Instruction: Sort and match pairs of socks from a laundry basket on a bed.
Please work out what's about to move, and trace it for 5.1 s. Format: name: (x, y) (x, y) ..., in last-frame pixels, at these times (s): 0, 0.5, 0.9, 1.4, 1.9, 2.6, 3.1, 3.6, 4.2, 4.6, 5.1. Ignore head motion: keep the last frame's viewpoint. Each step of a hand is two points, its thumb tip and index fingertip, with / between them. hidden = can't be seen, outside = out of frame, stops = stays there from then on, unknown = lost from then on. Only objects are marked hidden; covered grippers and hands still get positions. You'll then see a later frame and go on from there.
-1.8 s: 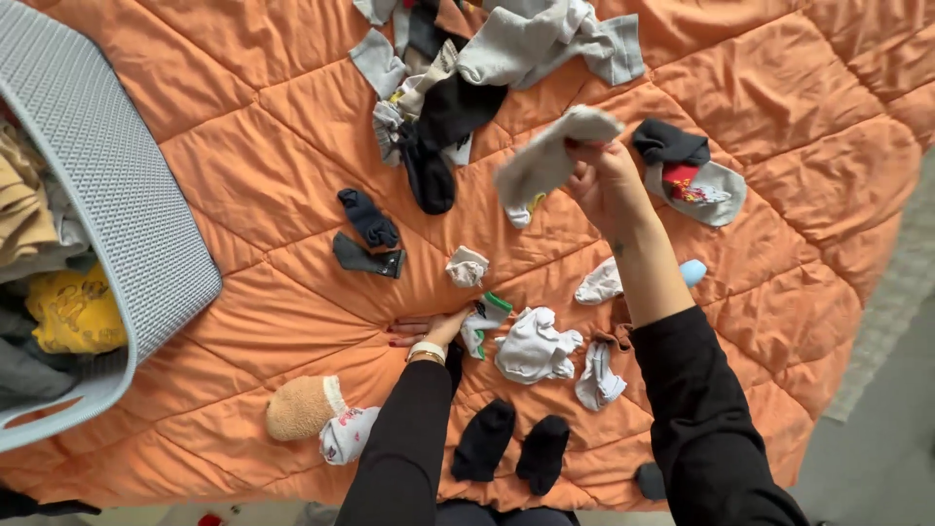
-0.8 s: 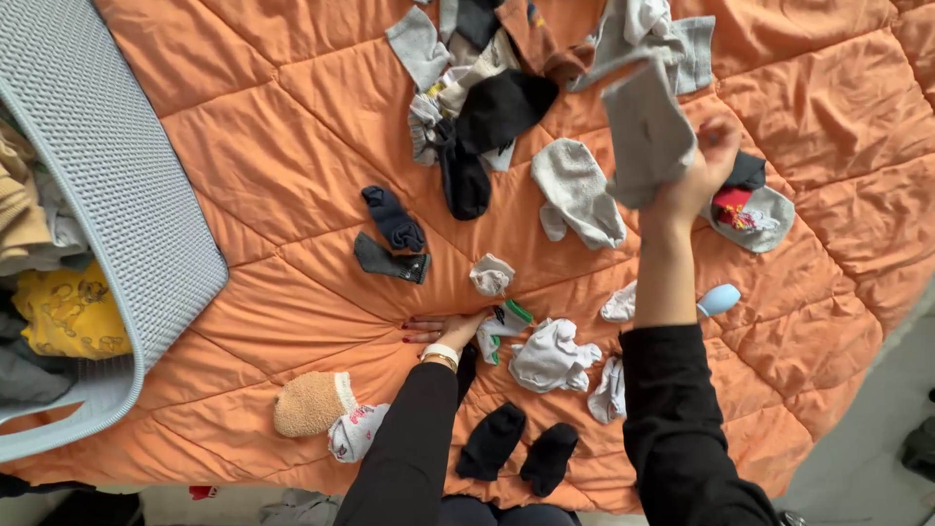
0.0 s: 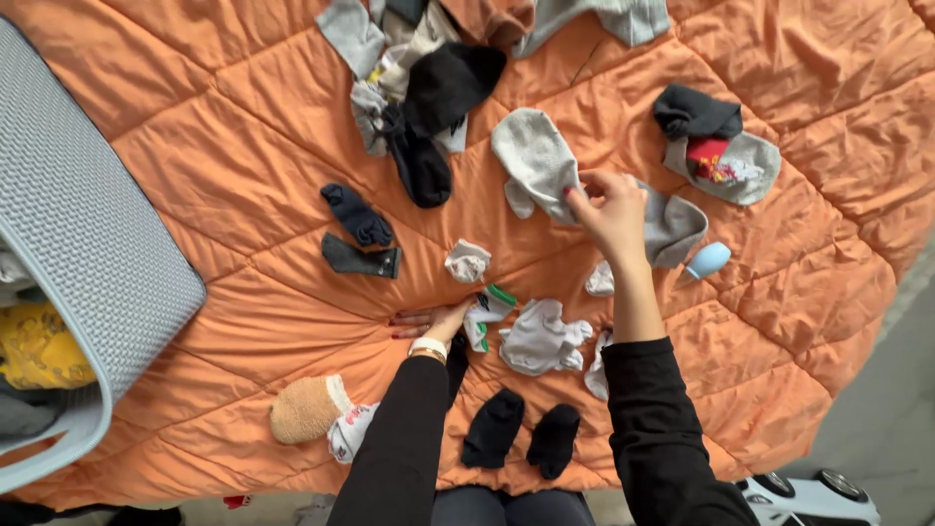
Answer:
grey sock with black logo: (665, 224) (672, 229) (672, 229) outside outside outside outside outside outside outside (665, 442)
grey sock with black logo: (621, 15) (568, 66) (642, 306) outside outside outside outside outside outside outside (664, 440)
left hand: (474, 292)/(464, 294) (477, 297)/(464, 300) (475, 296)/(456, 295) outside outside outside outside outside outside outside outside/(672, 505)
right hand: (582, 178)/(596, 167) (571, 134)/(581, 127) (667, 253)/(692, 242) outside outside outside outside outside outside outside (716, 483)/(698, 474)

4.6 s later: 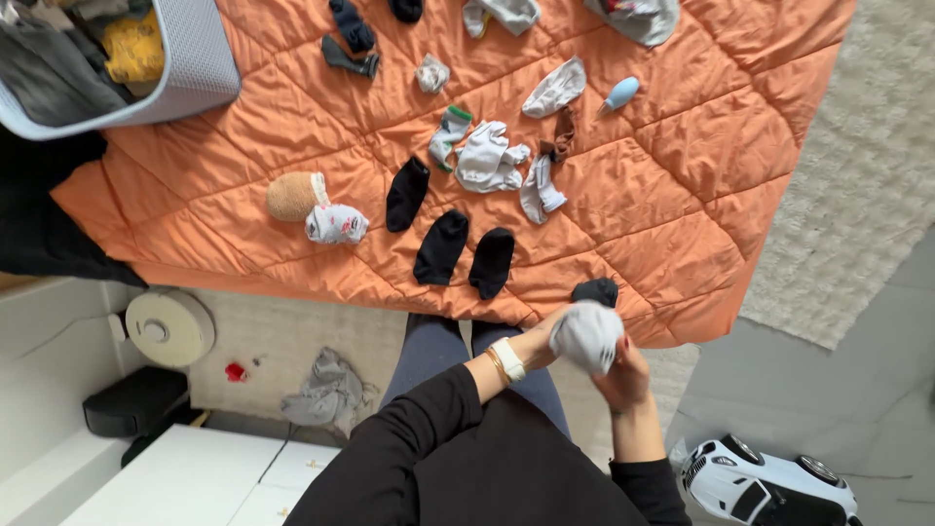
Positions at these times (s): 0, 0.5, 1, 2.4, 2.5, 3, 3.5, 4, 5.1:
light grey ankle sock: (507, 12) (507, 12) (507, 12) (448, 145) (446, 193) (414, 294) (389, 284) (382, 306) (508, 356)
light grey ankle sock: (644, 19) (644, 19) (644, 19) (549, 113) (485, 158) (447, 238) (413, 273) (409, 295) (510, 355)
grey sock with black logo: (587, 336) (557, 282) (623, 243) stops
grey sock with black logo: (587, 336) (558, 283) (623, 243) stops
left hand: (590, 311)/(602, 310) (535, 268)/(527, 257) (381, 149)/(375, 141) (414, 136)/(432, 129) (407, 173)/(424, 167) (386, 287)/(402, 299) (346, 288)/(372, 289) (372, 323)/(390, 335) (488, 355)/(505, 334)
right hand: (629, 330)/(594, 307) (572, 263)/(562, 265) (596, 119)/(611, 107) (494, 108)/(528, 85) (459, 153)/(478, 134) (450, 283)/(438, 271) (405, 317)/(402, 298) (396, 339)/(396, 320) (524, 366)/(525, 343)

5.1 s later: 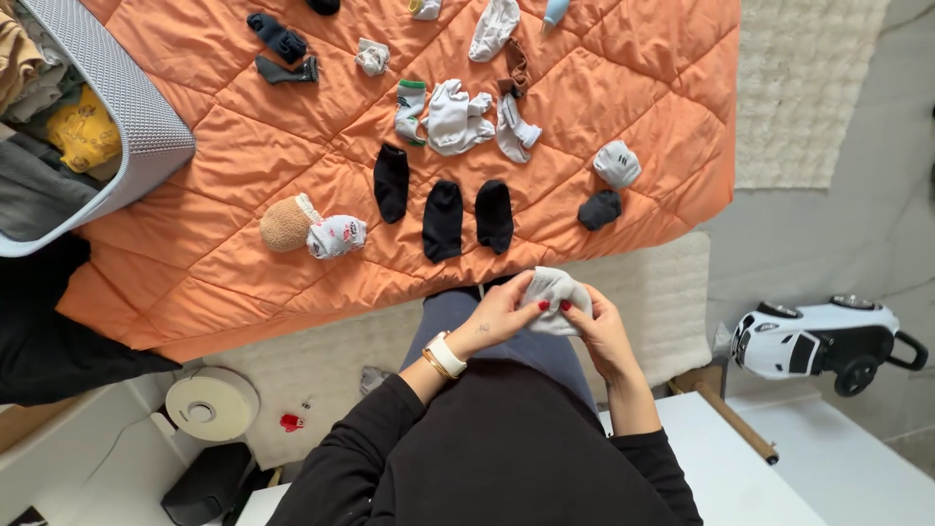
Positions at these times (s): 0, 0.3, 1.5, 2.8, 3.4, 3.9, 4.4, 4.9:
light grey ankle sock: (555, 300) (639, 179) (618, 80) stops
light grey ankle sock: (555, 300) (639, 179) (618, 80) stops
white ankle sock: (453, 121) (453, 121) (453, 121) (429, 251) (468, 282) (484, 293) (523, 303) (493, 296)
small white sock: hidden hidden (442, 257) (445, 283) (463, 352) (485, 343) (504, 336) (488, 304)
left hand: (544, 303)/(548, 279) (504, 250)/(496, 236) (421, 259)/(420, 252) (442, 253)/(430, 245) (441, 302)/(442, 285) (490, 315)/(492, 310) (482, 295)/(491, 286) (454, 272)/(477, 261)
right hand: (574, 302)/(564, 283) (639, 187)/(648, 174) (444, 247)/(438, 240) (454, 259)/(432, 232) (488, 268)/(466, 269) (483, 278)/(478, 263) (519, 283)/(478, 298) (543, 271)/(480, 272)

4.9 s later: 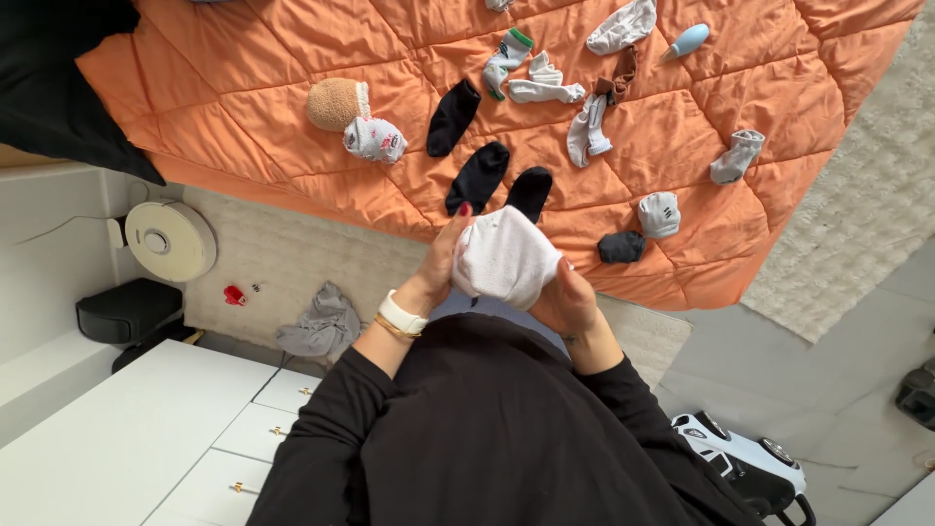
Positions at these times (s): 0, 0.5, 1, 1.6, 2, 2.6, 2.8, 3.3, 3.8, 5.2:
white ankle sock: (505, 257) (560, 191) (620, 131) (614, 75) (607, 21) stops
small white sock: (494, 267) (504, 225) (562, 163) (540, 119) (539, 58) (595, 84) (613, 83) (587, 73) (605, 92) (648, 90)
small white sock: (579, 133) (579, 133) (579, 133) (579, 133) (579, 133) (610, 118) (628, 97) (631, 109) (633, 67) (633, 67)
left hand: (482, 218)/(508, 224) (509, 189)/(509, 189) (569, 150)/(567, 155) (533, 113)/(530, 115) (548, 92)/(531, 87) (603, 101)/(591, 94) (621, 101)/(606, 94) (592, 91)/(588, 87) (573, 106)/(572, 84) (591, 103)/(597, 95)
right hand: (570, 264)/(507, 231) (580, 222)/(572, 219) (611, 202)/(612, 192) (622, 157)/(612, 153) (606, 133)/(614, 129) (613, 131)/(618, 134) (628, 110)/(629, 108) (630, 136)/(639, 135) (602, 137)/(603, 129) (632, 157)/(639, 150)

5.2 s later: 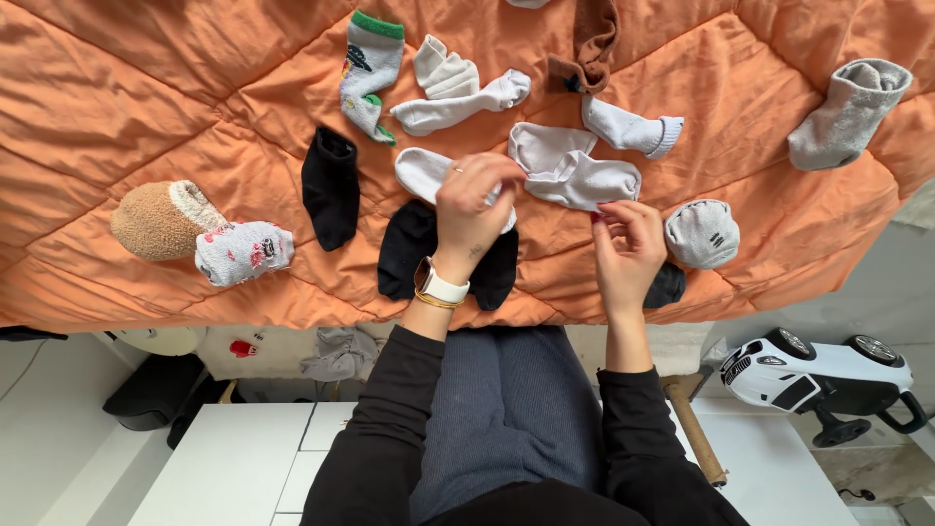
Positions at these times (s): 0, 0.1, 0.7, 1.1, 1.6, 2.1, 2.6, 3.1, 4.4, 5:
white ankle sock: (460, 107) (460, 107) (511, 184) (498, 196) (536, 201) (544, 234) (554, 276) (548, 303) (587, 248) (582, 195)
left hand: (501, 174)/(505, 165) (475, 156)/(476, 146) (471, 214)/(478, 198) (472, 222)/(465, 207) (528, 226)/(520, 215) (528, 252)/(524, 245) (508, 237)/(505, 225) (507, 317)/(551, 313) (540, 317)/(533, 306) (499, 252)/(494, 236)
right hand: (600, 217)/(609, 206) (588, 211)/(595, 202) (520, 152)/(525, 100) (573, 196)/(563, 155) (536, 238)/(559, 235) (562, 237)/(574, 222) (573, 267)/(557, 262) (529, 241)/(520, 243) (649, 189)/(629, 190) (638, 187)/(643, 187)

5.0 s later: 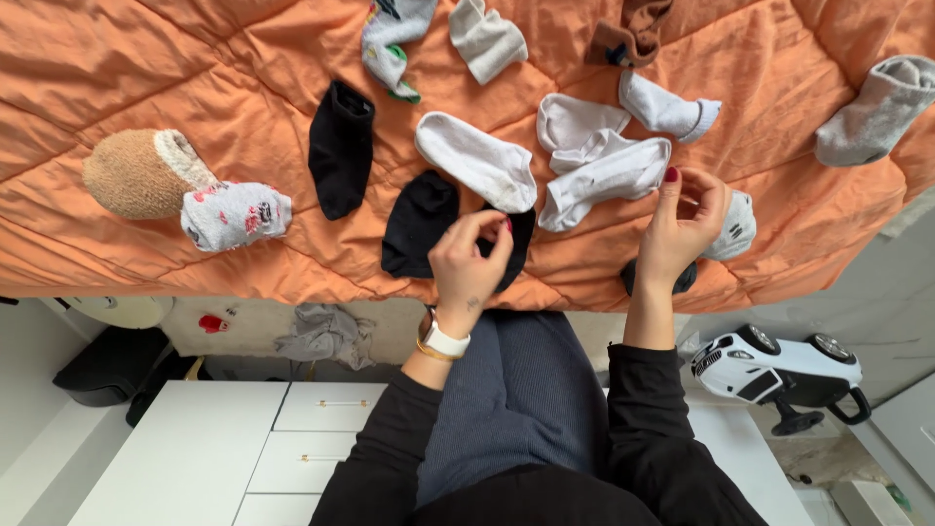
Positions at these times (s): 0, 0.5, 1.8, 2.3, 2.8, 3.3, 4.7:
white ankle sock: (476, 161) (475, 155) (580, 280) (692, 336) (809, 232) stops
white ankle sock: (603, 181) (611, 181) (577, 274) (686, 335) (809, 232) stops
small white sock: (592, 150) (592, 150) (592, 150) (592, 150) (592, 150) (645, 171) (652, 177)
off-white short sock: hidden hidden hidden outside outside outside (488, 185)
left hand: (515, 233)/(512, 216) (520, 192)/(506, 190) (544, 264)/(551, 258) (674, 295)/(682, 292) outside outside (457, 199)/(474, 194)
right hand: (664, 176)/(668, 177) (571, 217)/(586, 218) (588, 297)/(574, 303) (737, 326)/(696, 312) (829, 218)/(831, 222) (673, 174)/(706, 162) (508, 209)/(512, 189)

